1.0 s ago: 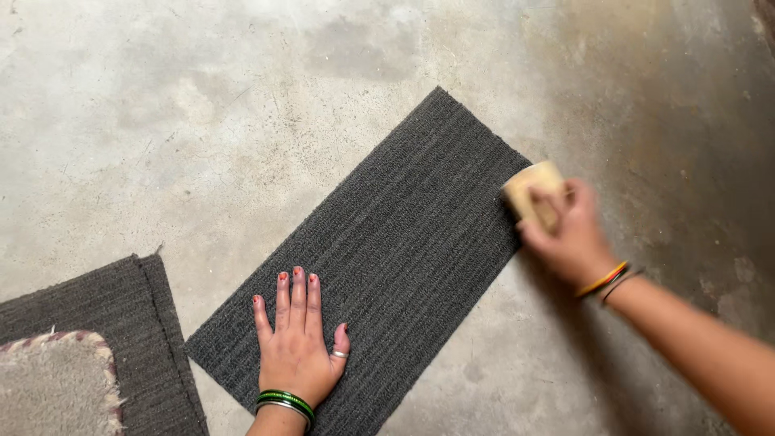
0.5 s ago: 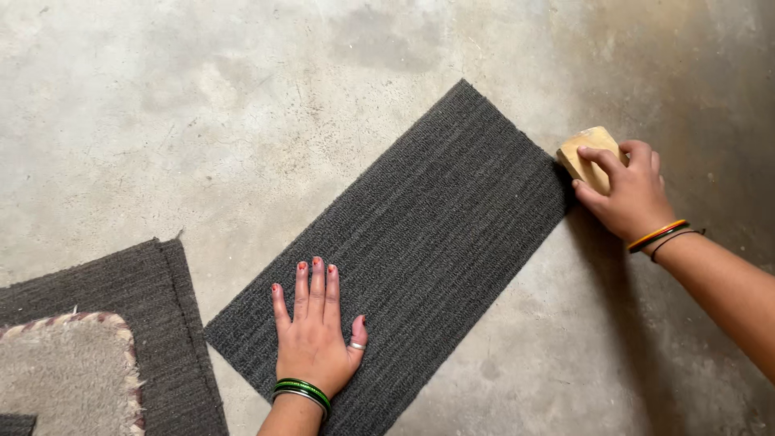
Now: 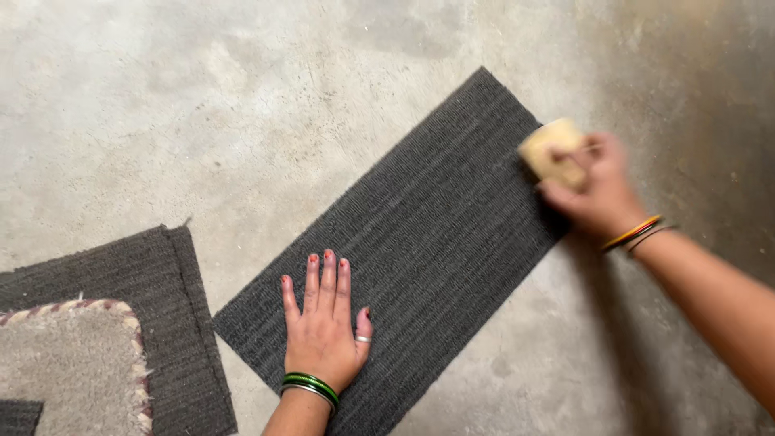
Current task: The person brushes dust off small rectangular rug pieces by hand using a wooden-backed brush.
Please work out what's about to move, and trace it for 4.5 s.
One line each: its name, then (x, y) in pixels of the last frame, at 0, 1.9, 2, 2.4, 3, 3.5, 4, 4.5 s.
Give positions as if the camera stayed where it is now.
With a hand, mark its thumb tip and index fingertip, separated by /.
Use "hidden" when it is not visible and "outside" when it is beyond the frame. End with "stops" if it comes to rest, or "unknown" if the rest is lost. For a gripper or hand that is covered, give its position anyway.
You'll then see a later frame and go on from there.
wooden-backed scrub brush: (556, 155) (495, 116) (386, 233) (586, 143) (479, 235) (526, 242) (705, 262) (720, 220)
dark grey rectangular rug piece with ribbed backing: (409, 254) (409, 254) (409, 254) (409, 254) (428, 275) (434, 311) (505, 290) (479, 283)
left hand: (362, 311)/(339, 262) (365, 320)/(343, 268) (365, 319)/(342, 266) (363, 313)/(343, 261) (349, 249)/(294, 232) (379, 268)/(359, 249) (506, 406)/(500, 397) (374, 329)/(341, 283)
right hand: (542, 200)/(547, 167) (485, 143)/(511, 112) (410, 275)/(387, 249) (559, 164)/(573, 124) (468, 267)/(467, 225) (508, 254)/(536, 217) (746, 207)/(728, 195) (683, 229)/(738, 203)

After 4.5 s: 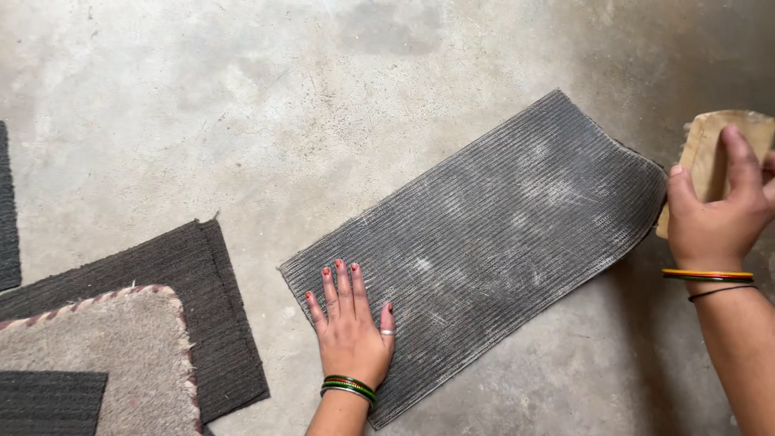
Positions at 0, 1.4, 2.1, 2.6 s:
wooden-backed scrub brush: (717, 163) (593, 155) (618, 108) (580, 108)
left hand: (386, 303)/(351, 262) (365, 318)/(343, 271) (383, 310)/(346, 276) (377, 313)/(346, 278)
right hand: (682, 179)/(731, 144) (572, 177)/(588, 144) (577, 124)/(597, 95) (563, 129)/(574, 104)

